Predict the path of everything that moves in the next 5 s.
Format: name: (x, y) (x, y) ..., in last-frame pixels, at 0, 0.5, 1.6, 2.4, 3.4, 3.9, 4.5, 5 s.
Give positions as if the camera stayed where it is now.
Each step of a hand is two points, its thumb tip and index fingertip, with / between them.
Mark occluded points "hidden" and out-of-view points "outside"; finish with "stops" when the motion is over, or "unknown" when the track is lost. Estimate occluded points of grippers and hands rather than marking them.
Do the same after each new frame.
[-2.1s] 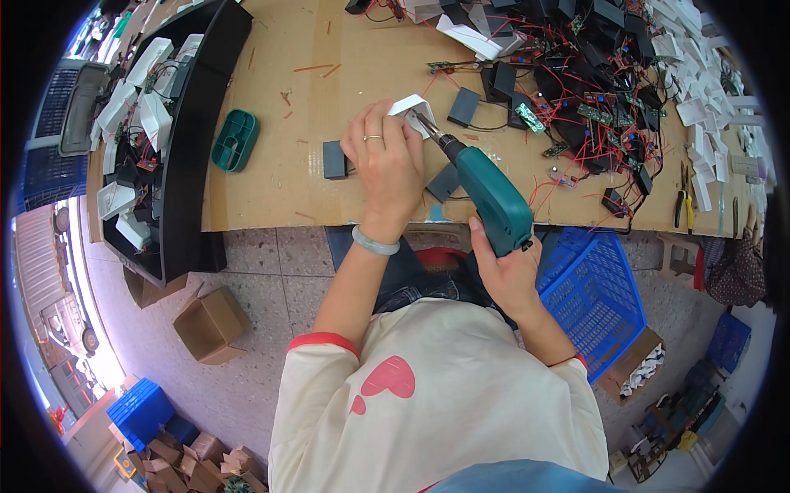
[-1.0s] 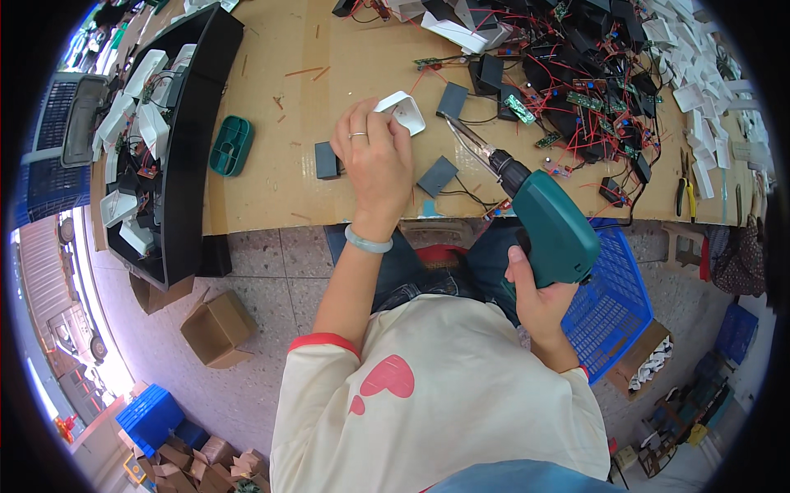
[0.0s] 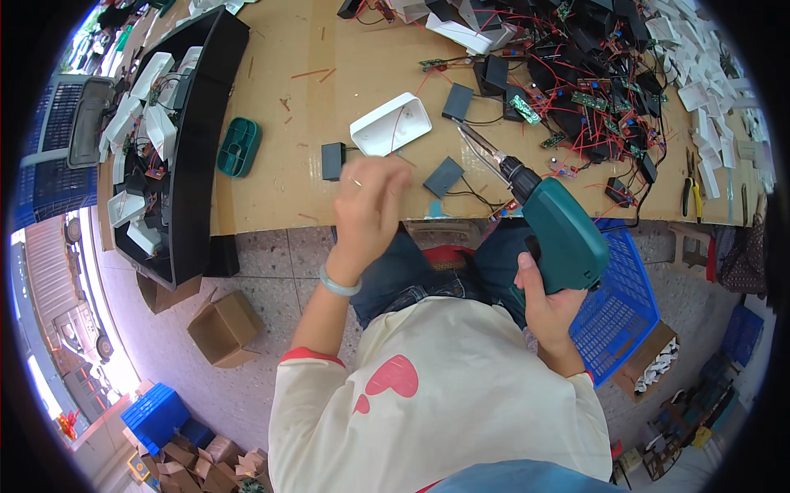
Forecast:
teal soldering gun: (559, 229) (516, 205) (520, 204) (525, 207) (496, 191) stops
white plastic casing: (390, 124) (390, 124) (390, 124) (391, 118) (404, 111) (402, 111) hidden hidden
left hand: (405, 180)/(404, 174) (404, 139)/(399, 137) (407, 179)/(407, 162) (410, 152)/(404, 148) (405, 130)/(398, 124) (406, 129)/(400, 126) unknown
right hand: (523, 257)/(536, 231) (492, 232)/(501, 212) (496, 232)/(502, 215) (499, 235)/(504, 215) (477, 221)/(493, 207) stops

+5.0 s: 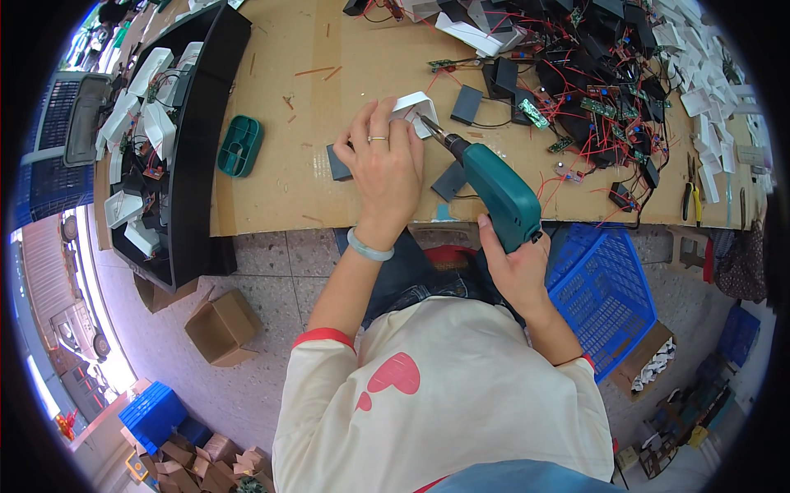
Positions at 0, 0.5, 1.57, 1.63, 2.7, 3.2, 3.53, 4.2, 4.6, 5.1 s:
teal soldering gun: (499, 192) (498, 194) (552, 222) (551, 222) (501, 189) (499, 189) (500, 189) (501, 191) (502, 191) (560, 219)
right hand: (483, 223)/(496, 207) (484, 225)/(497, 209) (517, 247)/(529, 223) (515, 247)/(527, 224) (485, 218)/(495, 206) (483, 221)/(497, 204) (485, 221)/(498, 203) (486, 223)/(499, 209) (486, 224)/(498, 209) (522, 247)/(532, 226)

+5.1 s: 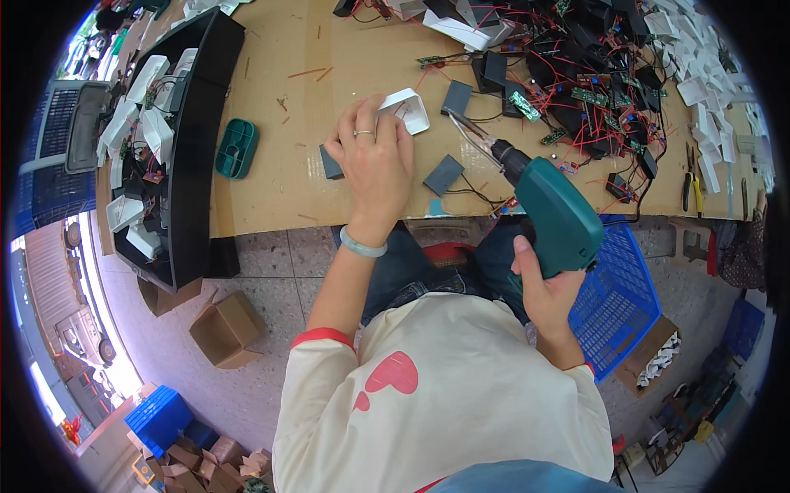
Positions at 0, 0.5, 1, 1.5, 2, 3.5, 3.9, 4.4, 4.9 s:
teal soldering gun: (554, 211) (566, 215) (568, 216) (590, 214) (600, 204) (641, 234) (644, 245) (607, 244) (532, 221)
white plastic casing: (402, 111) (402, 110) (402, 111) (263, 92) (113, 166) (121, 177) stops
white plastic casing: (456, 31) (456, 31) (456, 31) (456, 31) (456, 31) (456, 31) (456, 31) (456, 31) (413, 114)
dark battery box with wired circuit board: (443, 175) (443, 175) (443, 175) (443, 175) (443, 175) hidden (441, 174) (394, 159) (345, 146)
left hand: (400, 129)/(395, 121) (399, 128)/(394, 122) (400, 123)/(393, 119) (261, 88)/(269, 95) (109, 173)/(109, 181) (486, 187)/(475, 165) (528, 187)/(522, 179) (275, 141)/(280, 142) (425, 137)/(418, 136)
right hand: (517, 240)/(526, 219) (528, 242)/(537, 219) (531, 243)/(538, 222) (550, 239)/(557, 220) (563, 226)/(568, 211) (598, 243)/(602, 232) (598, 254)/(609, 238) (562, 261)/(575, 240) (503, 244)/(514, 228)

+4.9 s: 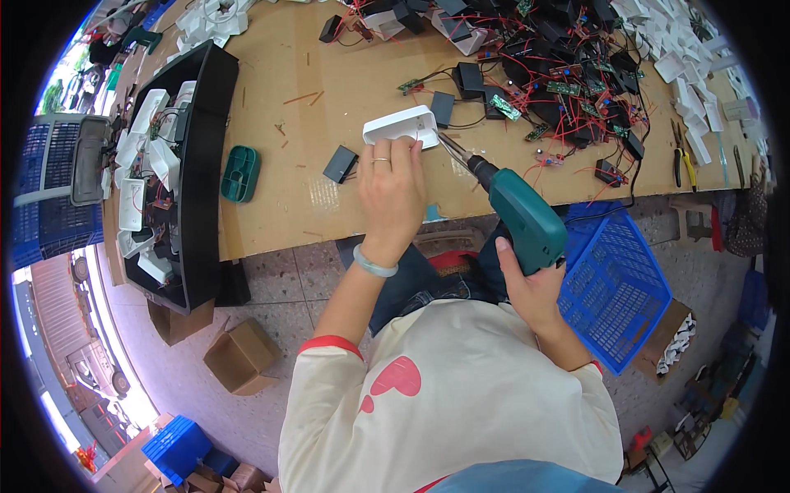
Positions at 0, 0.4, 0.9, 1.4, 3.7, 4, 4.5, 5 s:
teal soldering gun: (525, 216) (508, 205) (498, 197) (496, 196) (494, 197) (493, 197) (496, 199) (528, 214)
white plastic casing: (401, 128) (409, 129) (412, 126) (413, 126) hidden hidden hidden (418, 128)
left hand: (415, 148)/(408, 148) (415, 140)/(410, 136) stops
right hand: (500, 241)/(509, 225) (487, 233)/(501, 216) (479, 224)/(493, 207) (481, 222)/(494, 209) (480, 224)/(493, 210) (482, 224)/(493, 208) (483, 226)/(495, 212) (501, 240)/(507, 228)

